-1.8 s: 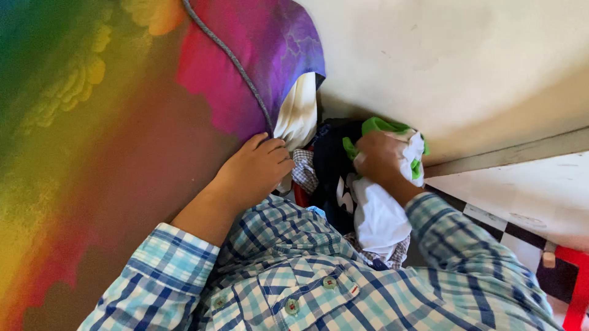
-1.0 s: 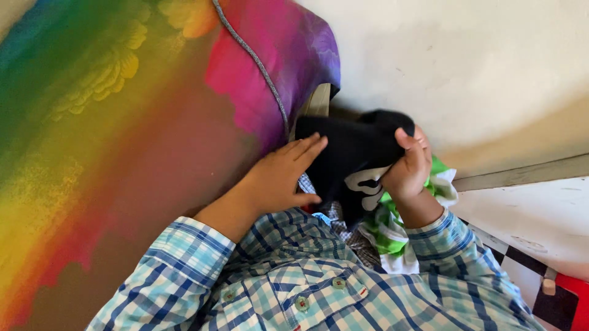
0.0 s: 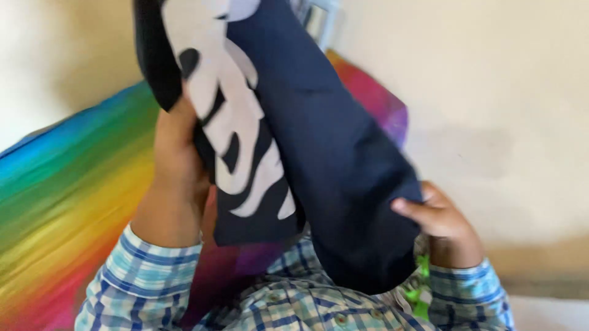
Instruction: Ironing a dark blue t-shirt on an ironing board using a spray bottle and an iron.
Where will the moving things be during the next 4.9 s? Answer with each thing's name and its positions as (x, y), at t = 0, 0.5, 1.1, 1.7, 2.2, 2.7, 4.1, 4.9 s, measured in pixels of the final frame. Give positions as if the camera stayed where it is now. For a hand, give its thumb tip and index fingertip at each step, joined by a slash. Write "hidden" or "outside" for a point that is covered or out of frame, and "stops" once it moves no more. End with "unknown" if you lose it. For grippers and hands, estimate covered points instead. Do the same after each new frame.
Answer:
dark blue printed t-shirt: (290, 138) (115, 97) (147, 127) (171, 154) (169, 140) (133, 125) (116, 144) (104, 144)
left hand: (193, 86)/(217, 66) outside outside (120, 159)/(108, 154) (95, 138)/(67, 115) (206, 167)/(204, 136) (204, 169)/(206, 155) (202, 170)/(204, 157)
right hand: (394, 212)/(386, 206) outside (270, 17)/(266, 31) (234, 98)/(237, 83) (284, 66)/(286, 62) outside (133, 119)/(166, 128) (162, 84)/(193, 94)

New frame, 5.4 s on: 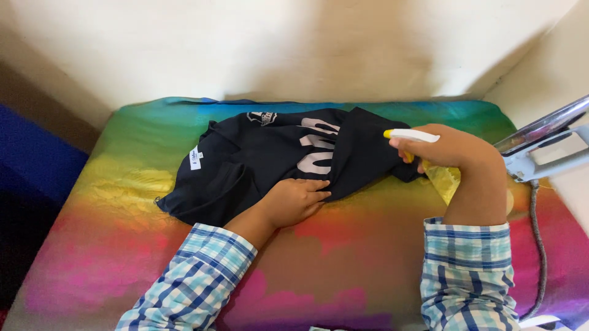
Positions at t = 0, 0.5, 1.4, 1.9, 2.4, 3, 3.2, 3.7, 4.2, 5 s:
dark blue printed t-shirt: (281, 154) (281, 154) (289, 150) (312, 159) (326, 126) (327, 128) (325, 135) (321, 139) (327, 138) (330, 134)
yellow spray bottle: (440, 175) (361, 188) (382, 193) (447, 181) (440, 158) (369, 189) (372, 187) (445, 169) (447, 175) (366, 193)
left hand: (321, 204)/(327, 195) (319, 204)/(328, 195) (300, 168)/(305, 161) (255, 212)/(262, 157) (234, 127)/(245, 118) (251, 154)/(251, 137) (252, 154)/(250, 135) (245, 192)/(255, 145) (231, 154)/(249, 142) (242, 145)/(215, 121)
right hand: (392, 142)/(402, 156) (317, 156)/(329, 159) (337, 180)/(337, 129) (430, 146)/(422, 141) (430, 103)/(439, 75) (323, 145)/(333, 155) (328, 139)/(340, 151) (405, 129)/(405, 127) (403, 149)/(401, 145) (321, 170)/(334, 169)

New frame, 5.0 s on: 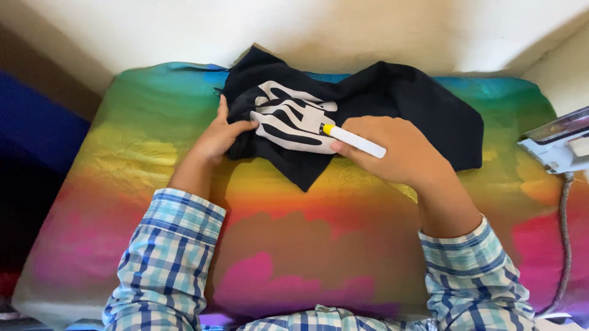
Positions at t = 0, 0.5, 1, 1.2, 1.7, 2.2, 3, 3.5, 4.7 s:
dark blue printed t-shirt: (345, 110) (340, 119) (348, 122) (363, 116) (371, 132) (351, 122) (337, 149) (342, 152) (345, 116)
yellow spray bottle: (385, 170) (461, 154) (464, 157) (471, 152) (438, 170) (454, 154) (462, 162) (411, 170) (523, 108)
left hand: (252, 119)/(224, 93) (255, 131)/(259, 114) (278, 122)/(278, 101) (335, 162)/(358, 147) (342, 200)/(350, 202) (335, 188)/(321, 148) (322, 214)/(326, 213) (349, 260)/(340, 253) (280, 138)/(262, 142)
right hand: (334, 147)/(348, 147) (412, 117)/(417, 117) (422, 127)/(441, 98) (432, 117)/(454, 91) (397, 159)/(397, 162) (398, 124)/(403, 120) (416, 133)/(414, 117) (351, 180)/(362, 178) (529, 66)/(570, 55)

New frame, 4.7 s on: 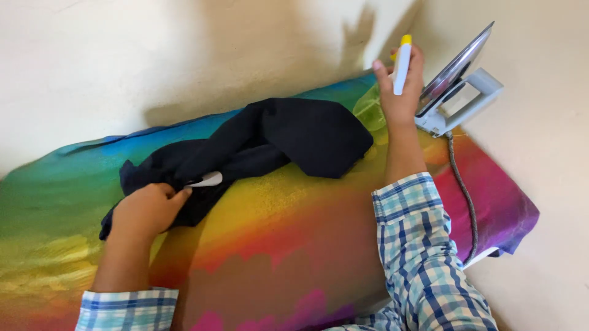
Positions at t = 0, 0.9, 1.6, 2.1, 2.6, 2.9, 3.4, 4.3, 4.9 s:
dark blue printed t-shirt: (248, 147) (240, 149) (232, 153) (191, 133) (203, 146) (220, 144) (243, 189) (229, 154) (214, 163)
yellow spray bottle: (379, 99) (356, 78) (339, 73) stops
left hand: (189, 191)/(174, 200) (187, 193)/(171, 203) (221, 206)/(215, 205) (173, 180)/(172, 154) (92, 180)/(102, 186) (57, 176)/(59, 179) outside/(72, 201) (126, 181)/(112, 167) (135, 178)/(127, 173)
right hand: (376, 62)/(400, 46) (357, 104)/(366, 89) (284, 149)/(285, 114) (298, 116)/(283, 100) (296, 134)/(304, 104) (325, 95)/(330, 89) (382, 122)/(378, 127) (302, 85)/(301, 58) (241, 234)/(220, 226)

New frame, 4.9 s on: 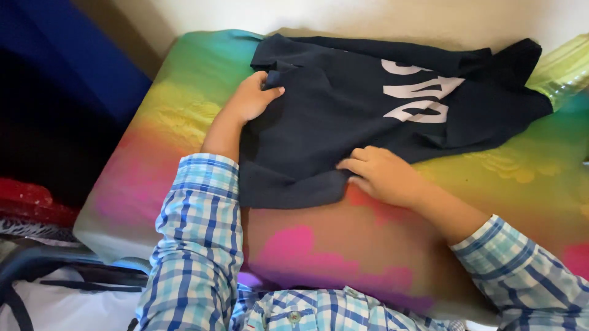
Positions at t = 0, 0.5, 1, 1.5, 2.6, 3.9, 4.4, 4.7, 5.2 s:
dark blue printed t-shirt: (359, 110) (377, 106) (377, 117) (372, 129) (373, 125) (377, 132) (374, 134) (365, 133) (378, 125)
left hand: (283, 90)/(276, 83) (298, 125)/(291, 74) (283, 111)/(281, 101) (267, 115)/(247, 82) (358, 196)/(371, 152) (272, 114)/(249, 111) (279, 113)/(254, 90) (271, 111)/(243, 113) (276, 116)/(254, 118)
right hand: (352, 185)/(339, 168) (412, 161)/(392, 146) (403, 215)/(384, 185) (411, 167)/(394, 155) (400, 225)/(403, 216) (351, 267)/(335, 238) (351, 253)/(344, 195) (514, 193)/(524, 181) outside

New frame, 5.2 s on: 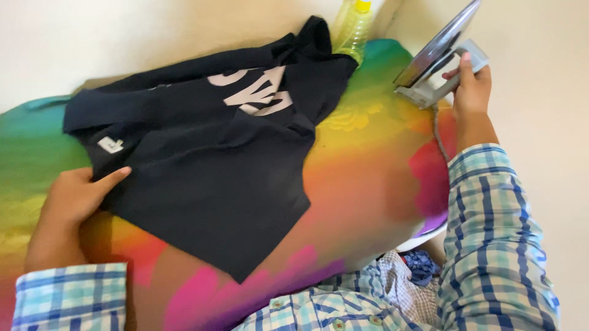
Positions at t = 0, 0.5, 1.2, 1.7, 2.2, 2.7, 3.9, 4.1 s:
dark blue printed t-shirt: (212, 138) (190, 156) (171, 149) stops
grey and silver iron: (444, 63) (267, 127) (192, 199) (197, 204) (230, 201) (247, 227) (261, 174) (230, 194)
left hand: (124, 172)/(103, 185) (123, 184)/(112, 193) (117, 179)/(98, 191) (115, 178)/(93, 188) (117, 177)/(91, 190) (120, 175)/(93, 189) (107, 174)/(90, 185) (94, 169)/(85, 188)
right hand: (462, 57)/(463, 57) (278, 122)/(290, 100) (194, 217)/(195, 184) (196, 227)/(194, 194) (226, 217)/(230, 188) (251, 255)/(248, 219) (254, 185)/(265, 157) (230, 209)/(237, 179)

